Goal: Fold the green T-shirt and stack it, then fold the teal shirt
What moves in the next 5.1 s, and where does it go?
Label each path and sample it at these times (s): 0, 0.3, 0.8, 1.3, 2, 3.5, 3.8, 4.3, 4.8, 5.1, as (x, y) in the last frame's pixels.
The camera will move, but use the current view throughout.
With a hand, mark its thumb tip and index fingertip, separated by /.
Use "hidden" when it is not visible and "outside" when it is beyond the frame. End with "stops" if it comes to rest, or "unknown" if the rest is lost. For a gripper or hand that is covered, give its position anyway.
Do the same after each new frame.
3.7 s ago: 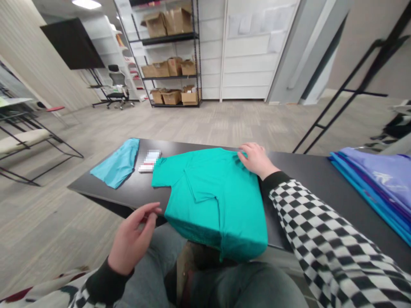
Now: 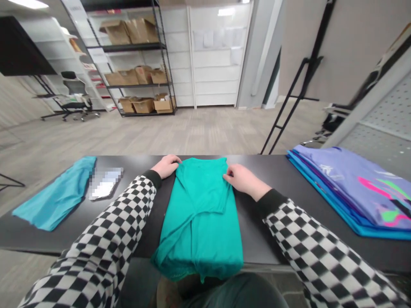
green T-shirt: (202, 214) (205, 216) (209, 217) (209, 210) (207, 208) (203, 213) (207, 215) (209, 219) stops
left hand: (177, 166)/(181, 165) (179, 165)/(182, 164) (187, 160)/(187, 161) (182, 161)/(183, 158) (199, 219)/(194, 212) (195, 182)/(192, 169) (192, 171)/(197, 165) (199, 180)/(197, 167) (200, 181)/(198, 167) (199, 178)/(199, 166)
right hand: (224, 175)/(228, 177) (230, 181)/(232, 178) (235, 184)/(238, 183) (233, 178)/(232, 177) (231, 173)/(227, 173) (222, 185)/(221, 170) (226, 166)/(222, 163) (231, 168)/(228, 170) (237, 166)/(234, 168) (226, 166)/(225, 167)

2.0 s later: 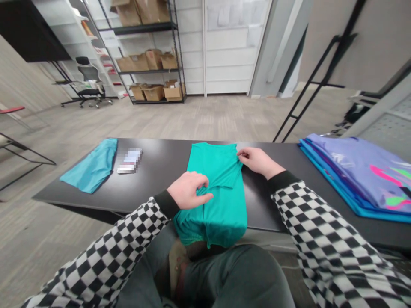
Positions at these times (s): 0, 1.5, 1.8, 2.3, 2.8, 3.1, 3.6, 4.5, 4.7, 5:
left hand: (209, 193)/(205, 188) (206, 164)/(203, 153) (204, 155)/(208, 150) (209, 163)/(208, 152) (211, 164)/(209, 152) (210, 161)/(210, 151) (207, 158)/(207, 150) (178, 245)/(174, 231) (185, 232)/(182, 229) (183, 246)/(176, 263)
right hand: (240, 158)/(237, 158) (232, 168)/(231, 156) (236, 151)/(232, 149) (241, 154)/(237, 156) (247, 152)/(243, 154) (236, 151)/(234, 153) (236, 152)/(243, 155) (212, 179)/(206, 165) stops

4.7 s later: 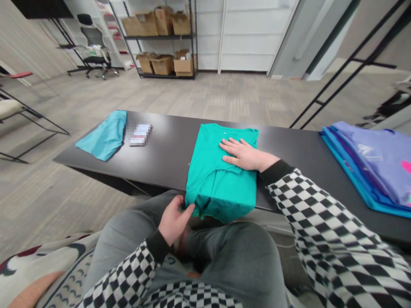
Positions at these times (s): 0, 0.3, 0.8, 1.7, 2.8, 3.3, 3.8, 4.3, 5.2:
left hand: (191, 205)/(188, 202) (189, 215)/(182, 227) (206, 245)/(214, 238) (210, 158)/(211, 144) (211, 150)/(213, 139) stops
right hand: (222, 159)/(217, 146) (223, 158)/(218, 145) (227, 153)/(224, 140) (243, 141)/(245, 138) (210, 210)/(211, 209) (211, 213)/(213, 218) (210, 198)/(212, 206) (217, 211)/(220, 213) (216, 219)/(218, 221)

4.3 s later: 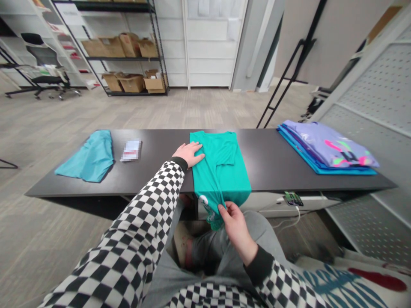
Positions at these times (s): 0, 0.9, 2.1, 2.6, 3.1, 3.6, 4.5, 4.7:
left hand: (204, 155)/(202, 145) (202, 154)/(203, 144) (209, 183)/(203, 163) (205, 181)/(203, 160) (202, 207)/(199, 202) (198, 202)/(196, 205) (199, 200)/(195, 209) (200, 194)/(200, 193)
right hand: (220, 205)/(221, 208) (218, 215)/(220, 217) (234, 185)/(231, 167) (240, 180)/(236, 164) (240, 200)/(243, 203) (246, 198)/(247, 200) (255, 197)/(253, 199) (253, 195)/(248, 193)

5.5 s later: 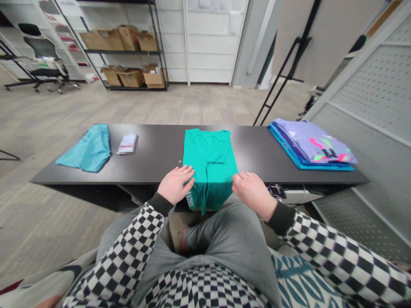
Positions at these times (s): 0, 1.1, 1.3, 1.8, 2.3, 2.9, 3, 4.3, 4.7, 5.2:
right hand: (234, 183)/(236, 186) (225, 185)/(225, 185) (226, 187)/(227, 188) (222, 182)/(223, 183) (221, 188)/(223, 188) (223, 186)/(224, 186) (222, 185)/(223, 186) (231, 186)/(230, 187) (235, 186)/(234, 187) (232, 185)/(234, 187)

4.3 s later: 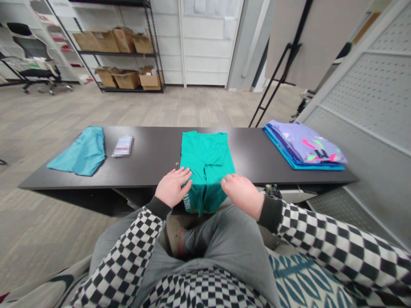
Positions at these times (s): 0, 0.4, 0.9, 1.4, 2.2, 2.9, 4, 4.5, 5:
left hand: (191, 181)/(194, 174) (191, 181)/(193, 174) (191, 181)/(194, 174) (190, 181)/(194, 174) (191, 181)/(194, 175) (191, 180)/(194, 174) (201, 141)/(198, 136) (203, 143)/(200, 134) (184, 163)/(189, 160)
right hand: (227, 187)/(227, 188) (232, 187)/(231, 188) (229, 186)/(231, 188) (230, 157)/(231, 158) (232, 149)/(234, 149) (231, 141)/(233, 142) (214, 141)/(215, 132) (212, 151)/(212, 139) (248, 168)/(241, 175)

